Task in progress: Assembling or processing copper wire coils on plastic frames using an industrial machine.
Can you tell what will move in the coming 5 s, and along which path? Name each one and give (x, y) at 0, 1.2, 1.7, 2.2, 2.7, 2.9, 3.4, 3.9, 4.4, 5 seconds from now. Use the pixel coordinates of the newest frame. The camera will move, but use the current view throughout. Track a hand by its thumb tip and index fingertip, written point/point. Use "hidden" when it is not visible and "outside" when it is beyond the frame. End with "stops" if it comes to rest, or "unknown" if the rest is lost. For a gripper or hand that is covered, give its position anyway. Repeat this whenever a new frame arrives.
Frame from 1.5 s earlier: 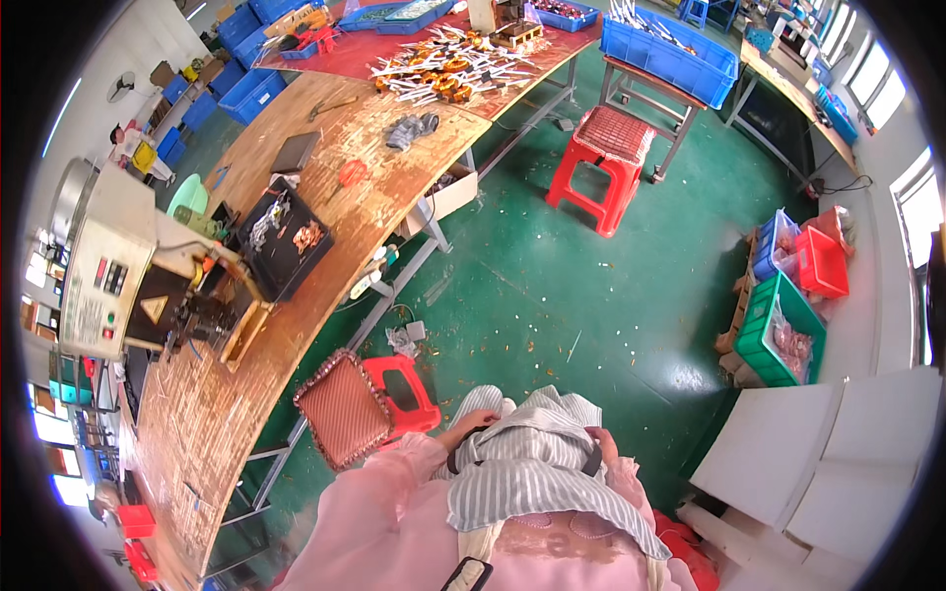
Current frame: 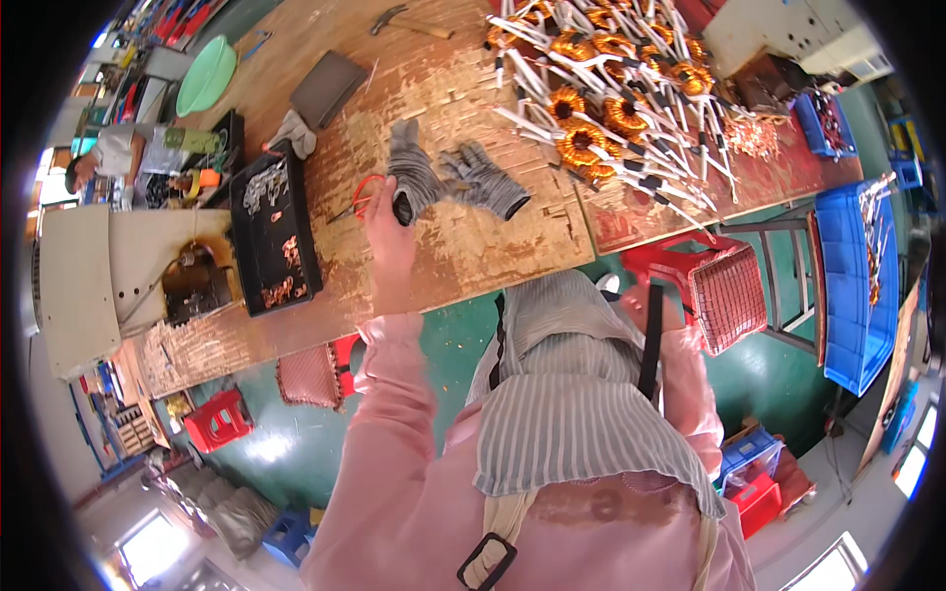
left hand: (394, 191)/(396, 190) (695, 281)/(695, 271) (748, 290)/(750, 284) (742, 288)/(746, 279) (754, 291)/(754, 287) (759, 308)/(752, 306) (768, 327)/(765, 322) (763, 331)/(761, 325) (496, 212)/(483, 205) (680, 269)/(687, 261)
right hand: (628, 302)/(630, 298) (700, 323)/(699, 302) (701, 290)/(698, 281) (722, 267)/(721, 250) (737, 258)/(734, 231) (763, 251)/(755, 228) (794, 230)/(778, 227) (808, 229)/(776, 200) (767, 253)/(754, 255) (665, 264)/(661, 246)

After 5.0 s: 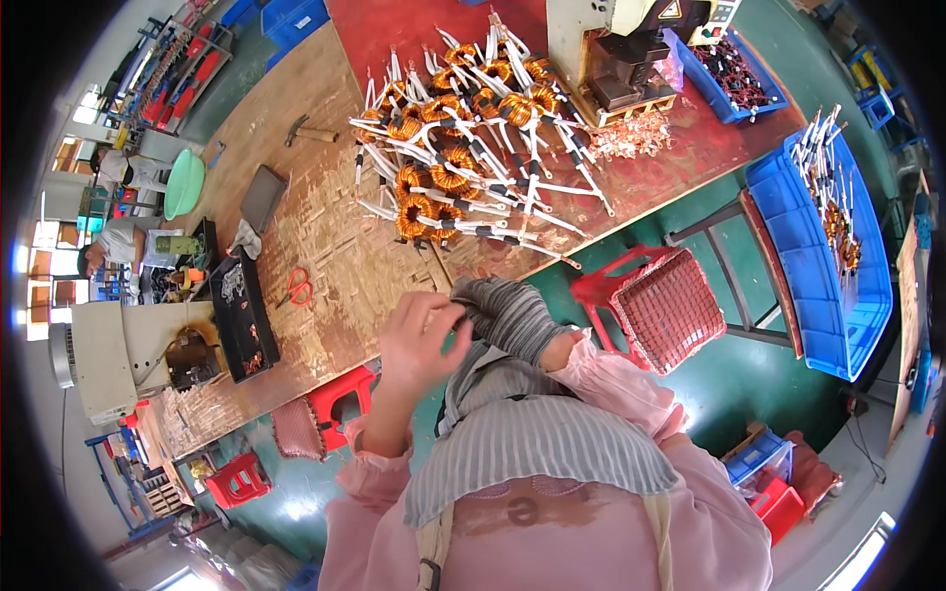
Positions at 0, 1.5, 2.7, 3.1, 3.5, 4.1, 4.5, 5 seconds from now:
left hand: (458, 316)/(456, 309) (390, 188)/(411, 158) (453, 213)/(443, 205) (452, 210)/(443, 204) (453, 208)/(445, 201) (526, 162)/(513, 141) (528, 205)/(527, 190) (399, 238)/(401, 243)
right hand: (465, 312)/(467, 295) (446, 322)/(423, 310) (563, 98)/(559, 88) (560, 95)/(560, 88) (567, 92)/(566, 87) (540, 160)/(529, 144) (552, 162)/(542, 157) (542, 138)/(547, 113)

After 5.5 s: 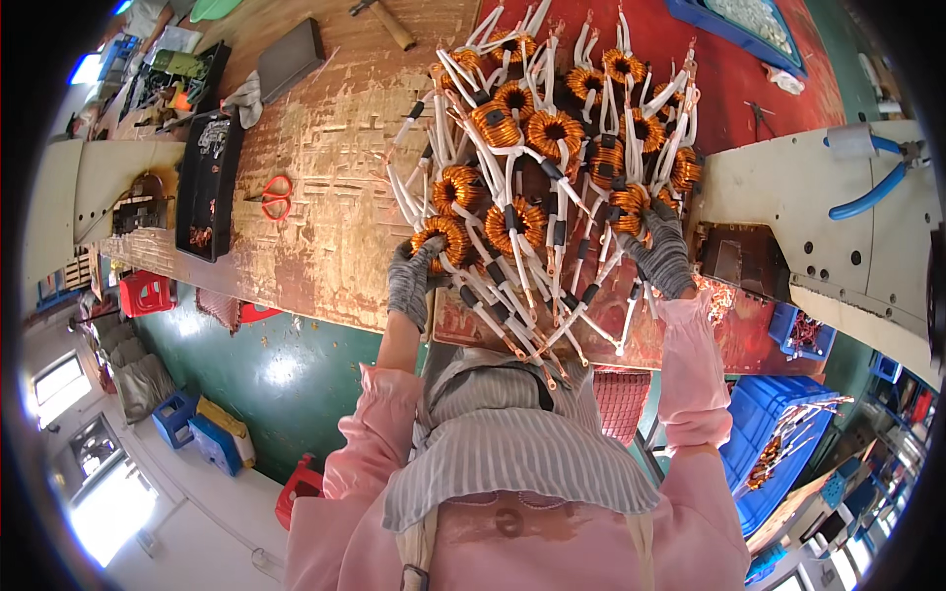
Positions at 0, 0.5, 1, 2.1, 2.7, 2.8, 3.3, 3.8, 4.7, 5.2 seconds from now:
copper coil with white leads: (439, 241) (317, 192) (310, 183) (310, 183) (310, 183) (310, 183) (310, 183) (310, 183) (310, 183) hidden
copper coil with white leads: (457, 191) (457, 191) (458, 190) (371, 170) (372, 170) (372, 170) (372, 170) (372, 170) hidden hidden
copper coil with white leads: (554, 134) (554, 134) (554, 134) (554, 134) (554, 134) (547, 136) (470, 158) (442, 162) (442, 162) hidden
copper coil with white leads: (516, 226) (516, 226) (516, 226) (516, 226) (516, 226) (516, 226) (516, 226) (472, 224) (442, 216) hidden
copper coil with white leads: (628, 210) (629, 216) (635, 217) (642, 210) (650, 207) (647, 208) (606, 195) (555, 226) (569, 223) (569, 223)
red stool with woven cushion: (621, 405) (621, 405) (621, 405) (621, 405) (621, 405) (621, 405) hidden hidden (617, 429) (658, 411)
left hand: (431, 239)/(422, 232) (316, 189)/(288, 184) (494, 267)/(478, 210) (360, 206)/(374, 178) (565, 238)/(554, 228) (548, 243)/(540, 234) (428, 243)/(420, 233) (497, 294)/(497, 271) (460, 314)/(461, 292) (468, 305)/(466, 292)
right hand: (624, 234)/(642, 205) (623, 238)/(639, 206) (635, 231)/(646, 200) (614, 167)/(617, 150) (652, 209)/(700, 184) (648, 215)/(697, 185) (591, 212)/(628, 178) (546, 230)/(582, 202) (655, 412)/(668, 408) (698, 378)/(704, 372)

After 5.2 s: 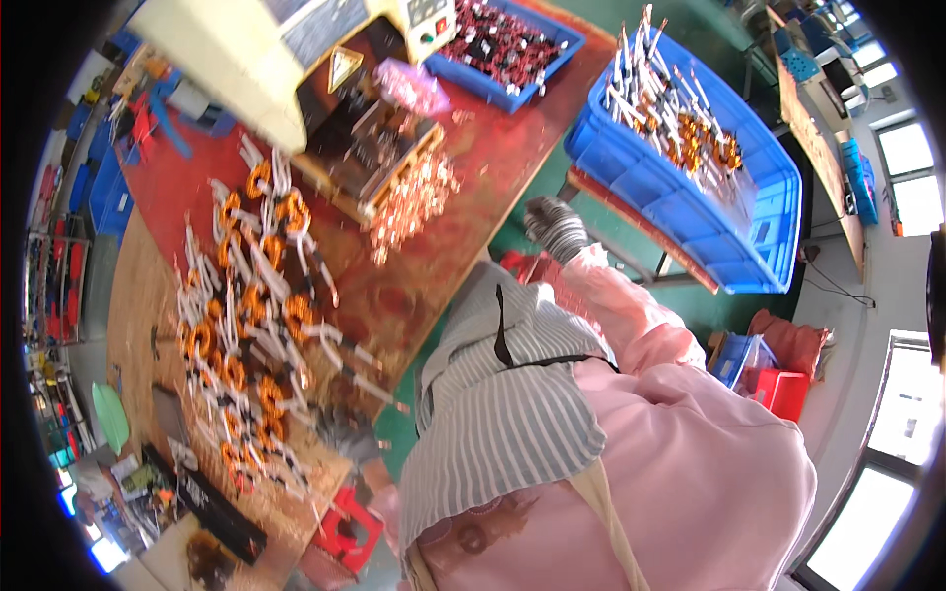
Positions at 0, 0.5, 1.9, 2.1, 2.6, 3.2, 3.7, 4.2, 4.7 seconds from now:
copper coil with white leads: (297, 315) (297, 315) (297, 315) (297, 315) (292, 320) (474, 321) (473, 264) (466, 297) (445, 303)
left hand: (353, 409)/(341, 406) (341, 412)/(329, 410) (344, 383)/(330, 383) (320, 327)/(294, 323) (313, 316)/(272, 336) (467, 339)/(470, 335) (526, 310)/(462, 275) (484, 315)/(451, 289) (458, 337)/(425, 298)
right hand: (529, 215)/(528, 205) (483, 199)/(479, 189) (611, 282)/(588, 288) (606, 291)/(583, 300) (532, 261)/(512, 256) (504, 294)/(471, 283) (516, 268)/(511, 249) (520, 251)/(504, 244) (532, 269)/(526, 262)

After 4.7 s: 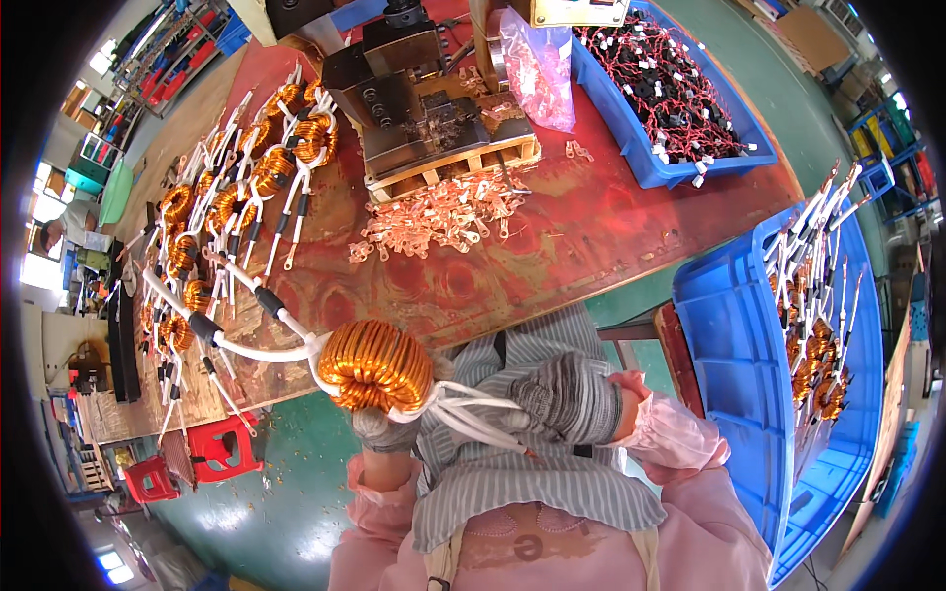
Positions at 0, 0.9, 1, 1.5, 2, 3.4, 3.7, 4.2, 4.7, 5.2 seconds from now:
copper coil with white leads: (375, 368) (362, 351) (349, 341) (322, 266) (347, 214) (342, 213) (290, 182) (311, 181) (309, 176) (321, 190)
small black component with red twisted wire: hidden hidden hidden hidden hidden hidden hidden hidden (728, 96) (506, 233)
left hand: (350, 422)/(364, 342) (342, 343)/(364, 326) (324, 352)/(353, 305) (304, 328)/(355, 231) (322, 270)/(359, 195) (309, 267)/(347, 198) (277, 255)/(314, 188) (308, 246)/(342, 186) (310, 230)/(359, 171) (332, 241)/(368, 181)
right hand: (515, 407)/(516, 392) (513, 418)/(495, 370) (514, 387)/(487, 365) (493, 369)/(483, 338) (513, 294)/(499, 284) (535, 297)/(524, 286) (658, 91)/(667, 85) (680, 45)/(684, 58) (748, 98)/(728, 81) (526, 227)/(520, 216)

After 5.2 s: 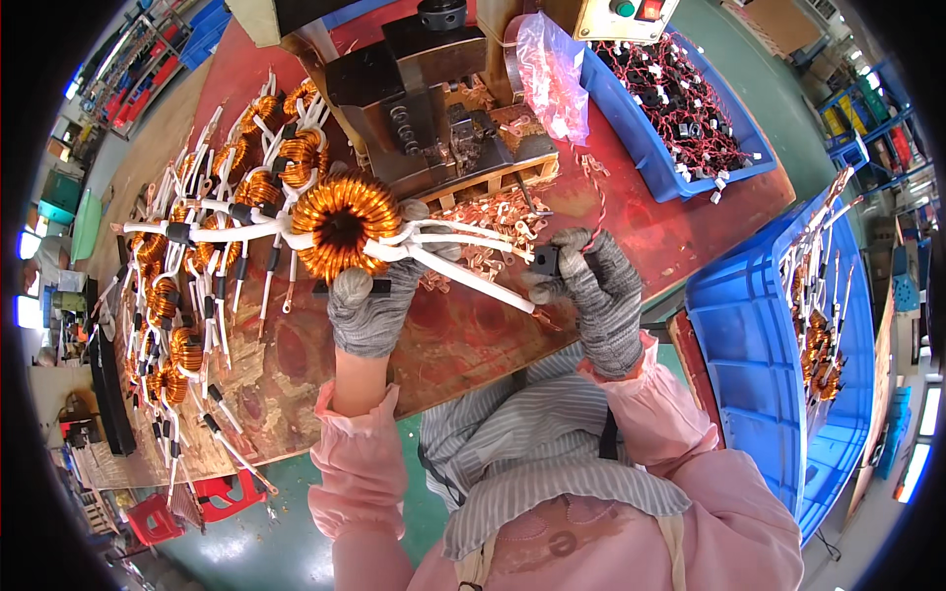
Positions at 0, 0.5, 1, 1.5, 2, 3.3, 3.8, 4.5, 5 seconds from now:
copper coil with white leads: (344, 228) (348, 228) (357, 233) (360, 235) (384, 248) (332, 256) (340, 270) (325, 236) (352, 209)
small black component with red twisted wire: (547, 262) (540, 260) (536, 260) (526, 250) hidden (399, 294) (400, 320) hidden hidden
left hand: (354, 283)/(381, 206) (356, 282)/(381, 206) (362, 290)/(387, 214) (367, 286)/(394, 219) (379, 297)/(413, 240) (300, 314)/(330, 211) (297, 328)/(324, 231) (303, 254)/(312, 233) (352, 245)/(365, 215)
right hand: (571, 255)/(560, 242) (563, 260)/(552, 240) (529, 280)/(552, 229) (533, 257)/(547, 240) (488, 290)/(483, 264) (509, 308)/(498, 281) (518, 350)/(494, 322) (587, 167)/(586, 155) (598, 147)/(602, 137)

